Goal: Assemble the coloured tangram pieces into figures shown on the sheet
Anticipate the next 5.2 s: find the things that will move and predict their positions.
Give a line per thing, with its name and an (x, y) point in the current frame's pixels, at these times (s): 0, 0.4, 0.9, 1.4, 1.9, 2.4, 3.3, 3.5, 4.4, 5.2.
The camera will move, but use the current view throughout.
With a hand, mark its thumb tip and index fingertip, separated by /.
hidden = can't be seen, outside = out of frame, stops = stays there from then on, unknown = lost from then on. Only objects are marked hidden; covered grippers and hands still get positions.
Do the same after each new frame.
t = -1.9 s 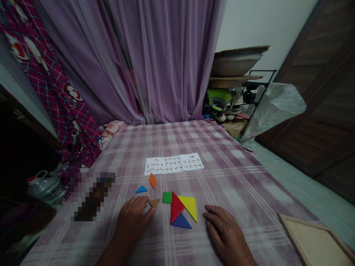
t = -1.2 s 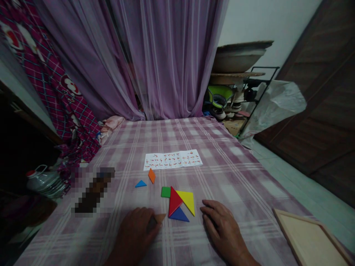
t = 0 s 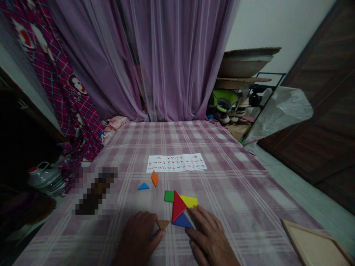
small tan wooden triangle: (163, 224) (163, 224) (164, 226) (169, 228) (173, 231) (175, 232) (171, 239) (172, 239) (174, 232) (174, 230)
left hand: (159, 229)/(157, 224) (159, 229)/(158, 223) (160, 232)/(158, 227) (167, 235)/(163, 230) (168, 237)/(168, 229) (170, 235)/(170, 228) (164, 240)/(171, 228) (164, 235)/(172, 229) (171, 239)/(171, 235) (172, 234)/(172, 235)
right hand: (198, 240)/(186, 230) (198, 239)/(187, 231) (205, 229)/(196, 224) stops

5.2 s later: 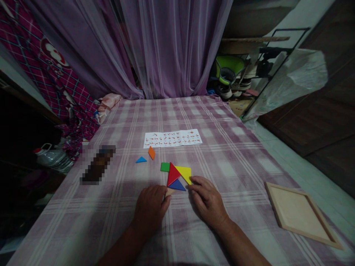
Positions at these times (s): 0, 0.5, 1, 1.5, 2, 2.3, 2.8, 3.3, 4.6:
small light blue triangle: (141, 160) (141, 160) (141, 160) (141, 160) (141, 160) (141, 160) (140, 164) (175, 198) (198, 191)
left hand: (166, 195)/(167, 196) (167, 193)/(166, 194) (167, 193)/(167, 195) (166, 194)/(166, 195) (168, 194)/(167, 195) (148, 175)/(150, 176) (139, 165)/(141, 162) (174, 199)/(177, 194) (136, 174)/(139, 171)
right hand: (195, 190)/(188, 187) (192, 193)/(185, 188) (193, 193)/(185, 188) (189, 192)/(183, 187) (188, 189)/(184, 185) (197, 186)/(192, 183) (201, 186)/(195, 183) (182, 203)/(177, 192) (203, 193)/(199, 189)

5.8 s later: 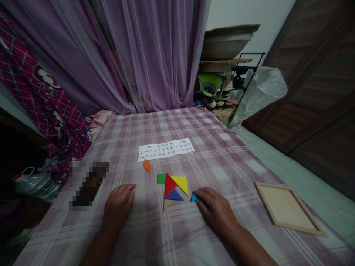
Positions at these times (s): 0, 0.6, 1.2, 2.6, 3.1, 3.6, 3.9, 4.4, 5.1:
left hand: (133, 190)/(135, 187) (133, 191)/(135, 187) (133, 191)/(135, 188) (131, 179)/(134, 177) (134, 175)/(137, 172) stops

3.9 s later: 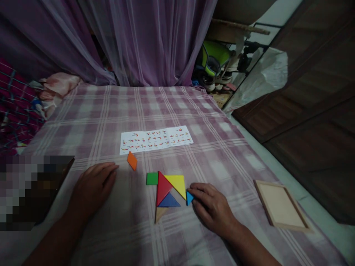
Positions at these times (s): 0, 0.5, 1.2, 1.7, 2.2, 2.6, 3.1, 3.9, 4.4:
small light blue triangle: (189, 198) (189, 200) (189, 200) (189, 199) (189, 199) (189, 199) (197, 197) (195, 201) (192, 200)
right hand: (196, 199)/(187, 190) (197, 200)/(187, 190) (200, 198)/(192, 190) (202, 192)/(194, 186) (203, 192)/(194, 187) (188, 212)/(188, 188) (197, 204)/(196, 191) (204, 210)/(193, 200) (198, 207)/(189, 198)

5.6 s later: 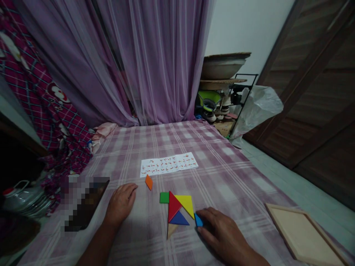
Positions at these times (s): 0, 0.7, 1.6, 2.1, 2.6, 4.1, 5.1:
right hand: (200, 228)/(194, 216) (202, 228)/(195, 216) (208, 228)/(196, 217) (207, 227)/(196, 216) (206, 225)/(196, 218) (204, 225)/(197, 219) (194, 176)/(193, 176)

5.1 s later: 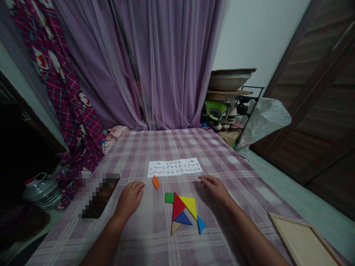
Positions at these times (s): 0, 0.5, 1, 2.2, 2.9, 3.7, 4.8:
orange parallelogram: (155, 183) (155, 183) (155, 184) (181, 185) (188, 180) (189, 180) (191, 190)
left hand: (142, 188)/(145, 187) (141, 189)/(145, 186) (149, 185)/(159, 179) (178, 188)/(181, 179) (165, 203)/(168, 191) (161, 203)/(163, 191) (152, 204)/(154, 196)
right hand: (199, 179)/(198, 179) (200, 173)/(197, 173) (198, 174)/(196, 175) (185, 184)/(182, 185) (192, 177)/(192, 181) (193, 178)/(192, 181) (199, 187)/(196, 189)

